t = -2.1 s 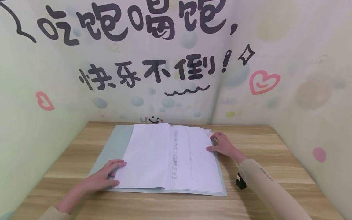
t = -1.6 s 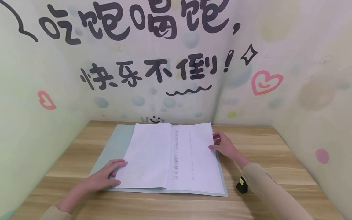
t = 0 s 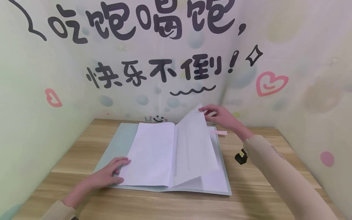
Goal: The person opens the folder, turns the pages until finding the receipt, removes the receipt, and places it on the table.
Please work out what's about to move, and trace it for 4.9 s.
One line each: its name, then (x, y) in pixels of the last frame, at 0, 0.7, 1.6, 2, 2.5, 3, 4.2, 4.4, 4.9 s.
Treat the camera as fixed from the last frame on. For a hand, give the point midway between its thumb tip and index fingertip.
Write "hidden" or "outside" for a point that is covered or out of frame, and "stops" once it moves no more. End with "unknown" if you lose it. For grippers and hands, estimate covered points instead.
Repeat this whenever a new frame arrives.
white printed page: (193, 147) (176, 141) (153, 151) (149, 153) stops
right hand: (201, 114) (174, 107) (144, 119) (139, 128) (138, 137) (138, 140) (137, 144) (139, 143) (152, 135)

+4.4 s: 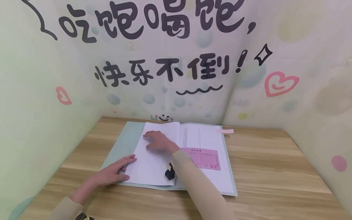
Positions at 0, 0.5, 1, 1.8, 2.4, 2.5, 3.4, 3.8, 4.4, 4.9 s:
right hand: (145, 141) (158, 134) (180, 134) (209, 149) (215, 157) (215, 158) (214, 161) (215, 159) (216, 152) (216, 151)

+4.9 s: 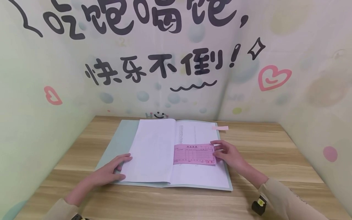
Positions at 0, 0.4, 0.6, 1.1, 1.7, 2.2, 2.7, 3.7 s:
pink receipt: (195, 154) (195, 153) (196, 152) (203, 149) (216, 147) (230, 146) (240, 148) (246, 151)
right hand: (212, 147) (212, 148) (213, 147) (221, 143) (233, 142) (246, 141) (255, 143) (261, 149)

